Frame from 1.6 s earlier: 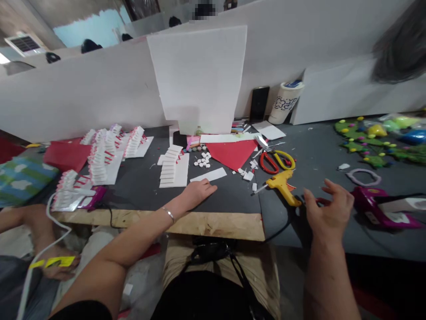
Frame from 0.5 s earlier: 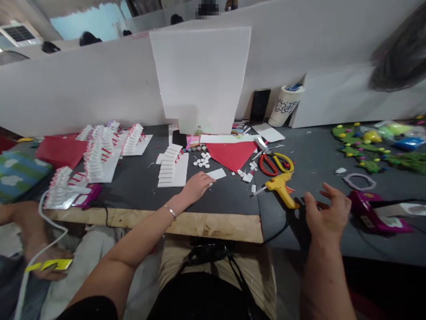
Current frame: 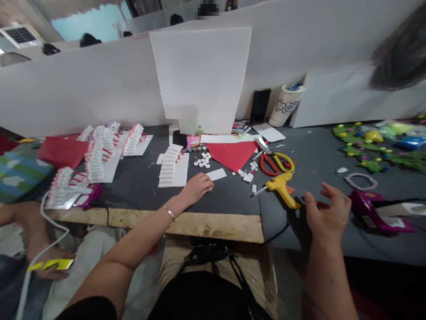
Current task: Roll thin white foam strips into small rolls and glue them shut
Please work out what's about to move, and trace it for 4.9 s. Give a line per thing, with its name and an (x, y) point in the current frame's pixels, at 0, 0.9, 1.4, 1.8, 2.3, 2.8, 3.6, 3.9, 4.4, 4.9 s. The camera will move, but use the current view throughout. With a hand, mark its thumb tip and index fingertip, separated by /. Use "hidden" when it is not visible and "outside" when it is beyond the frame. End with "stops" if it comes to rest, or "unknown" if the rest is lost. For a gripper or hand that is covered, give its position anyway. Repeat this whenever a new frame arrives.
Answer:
thin white foam strip: (215, 175) (215, 175) (215, 175) (215, 175) (215, 175) (216, 173) (203, 157) (219, 177) (214, 190) (209, 206)
left hand: (211, 189)/(212, 190) (193, 172)/(194, 171) (184, 161)/(188, 162) (183, 163)/(188, 160) (199, 168)/(197, 174) (207, 178)/(207, 177) (195, 164)/(195, 157) (210, 178)/(214, 174) (199, 192)/(205, 188) (190, 208)/(192, 209)
right hand: (304, 194)/(319, 184) (307, 194)/(321, 185) (316, 196)/(324, 189) (315, 196)/(313, 201) (310, 202)/(311, 204) (297, 212)/(305, 209) (210, 184)/(208, 185) (215, 178)/(220, 163) (213, 190)/(214, 193) (223, 209)/(218, 208)

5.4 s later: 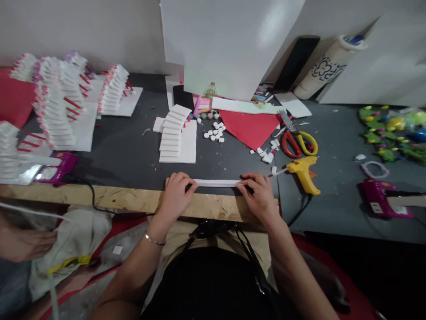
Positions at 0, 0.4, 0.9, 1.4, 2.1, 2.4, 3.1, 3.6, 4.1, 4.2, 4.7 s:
left hand: (195, 184)/(194, 187) (195, 183)/(191, 188) (194, 184)/(200, 182) (199, 190)/(215, 185) (191, 192)/(198, 186) (195, 187)/(193, 187) (196, 183)/(191, 187) (196, 182)/(200, 184) (205, 187)/(201, 188) (204, 186)/(202, 187) (204, 184)/(206, 181)
right hand: (240, 184)/(237, 186) (239, 182)/(242, 187) (239, 182)/(242, 182) (237, 186)/(233, 179) (240, 193)/(235, 187) (240, 187)/(237, 188) (239, 182)/(239, 184) (239, 179)/(239, 183) (235, 187)/(233, 188) (236, 187)/(233, 188) (234, 183)/(232, 182)

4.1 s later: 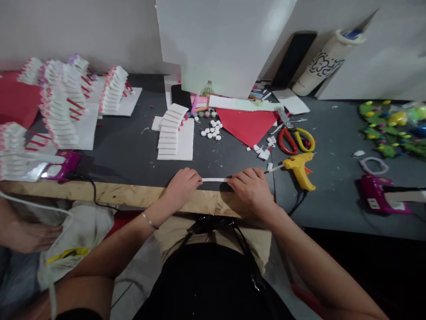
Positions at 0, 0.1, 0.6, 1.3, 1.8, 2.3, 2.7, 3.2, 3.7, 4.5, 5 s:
left hand: (202, 184)/(199, 185) (201, 183)/(199, 184) (201, 181)/(203, 178) (204, 185)/(202, 186) (203, 183)/(201, 186) (200, 180)/(194, 185) (196, 181)/(192, 184) (194, 181)/(199, 183) (204, 184)/(201, 185) (202, 179)/(199, 182) (209, 183)/(209, 183)

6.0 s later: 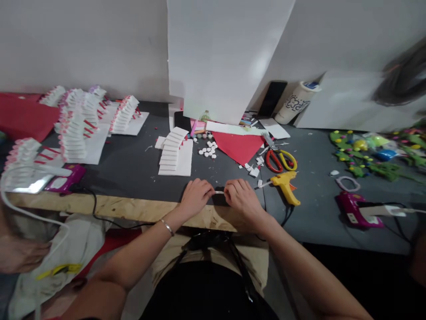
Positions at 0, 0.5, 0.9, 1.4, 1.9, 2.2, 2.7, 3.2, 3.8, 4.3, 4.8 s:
thin white foam strip: (219, 192) (231, 171) (229, 170) (232, 170) (235, 168) (235, 169) (233, 169) (231, 172) (234, 173) stops
left hand: (215, 192)/(212, 195) (221, 173)/(220, 179) (224, 170)/(228, 173) (234, 171)/(232, 173) stops
right hand: (227, 190)/(225, 193) (232, 173)/(229, 172) (233, 169)/(232, 172) (233, 171)/(232, 172) (235, 171)/(235, 171) (236, 170)/(236, 172) (235, 171)/(236, 171) (236, 171)/(236, 175) (237, 172)/(234, 176) (236, 171)/(236, 174) (235, 170)/(234, 173)

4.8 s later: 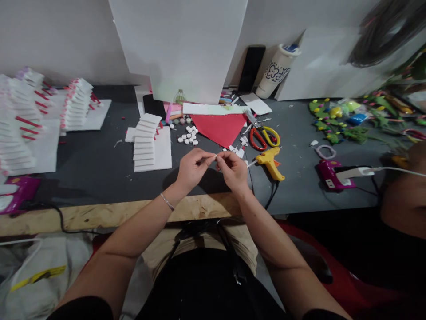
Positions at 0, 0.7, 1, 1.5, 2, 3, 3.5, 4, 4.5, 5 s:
right hand: (216, 157)/(217, 160) (217, 160)/(218, 167) (216, 160)/(218, 167) (215, 158)/(216, 161) (217, 159)/(216, 163) (216, 160)/(216, 162) (216, 159)/(217, 162) (217, 161)/(219, 168) (214, 161)/(215, 161) (218, 157)/(219, 160)

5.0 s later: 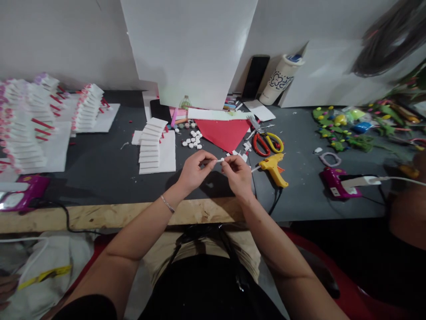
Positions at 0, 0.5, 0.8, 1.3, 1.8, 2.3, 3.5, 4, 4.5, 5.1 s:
left hand: (215, 161)/(215, 163) (218, 165)/(223, 166) (216, 161)/(218, 163) (217, 163)/(217, 162) (216, 163)/(216, 164) (219, 167)/(222, 167) (217, 164)/(217, 162) (217, 167)/(216, 167) (216, 165)/(219, 164) (217, 164)/(216, 162)
right hand: (222, 162)/(223, 164) (221, 168)/(221, 172) (220, 163)/(221, 167) (219, 165)/(220, 164) (220, 163)/(221, 165) (220, 167)/(222, 173) (218, 165)/(221, 165) (221, 166)/(222, 169) (219, 164)/(219, 167) (218, 165)/(219, 166)

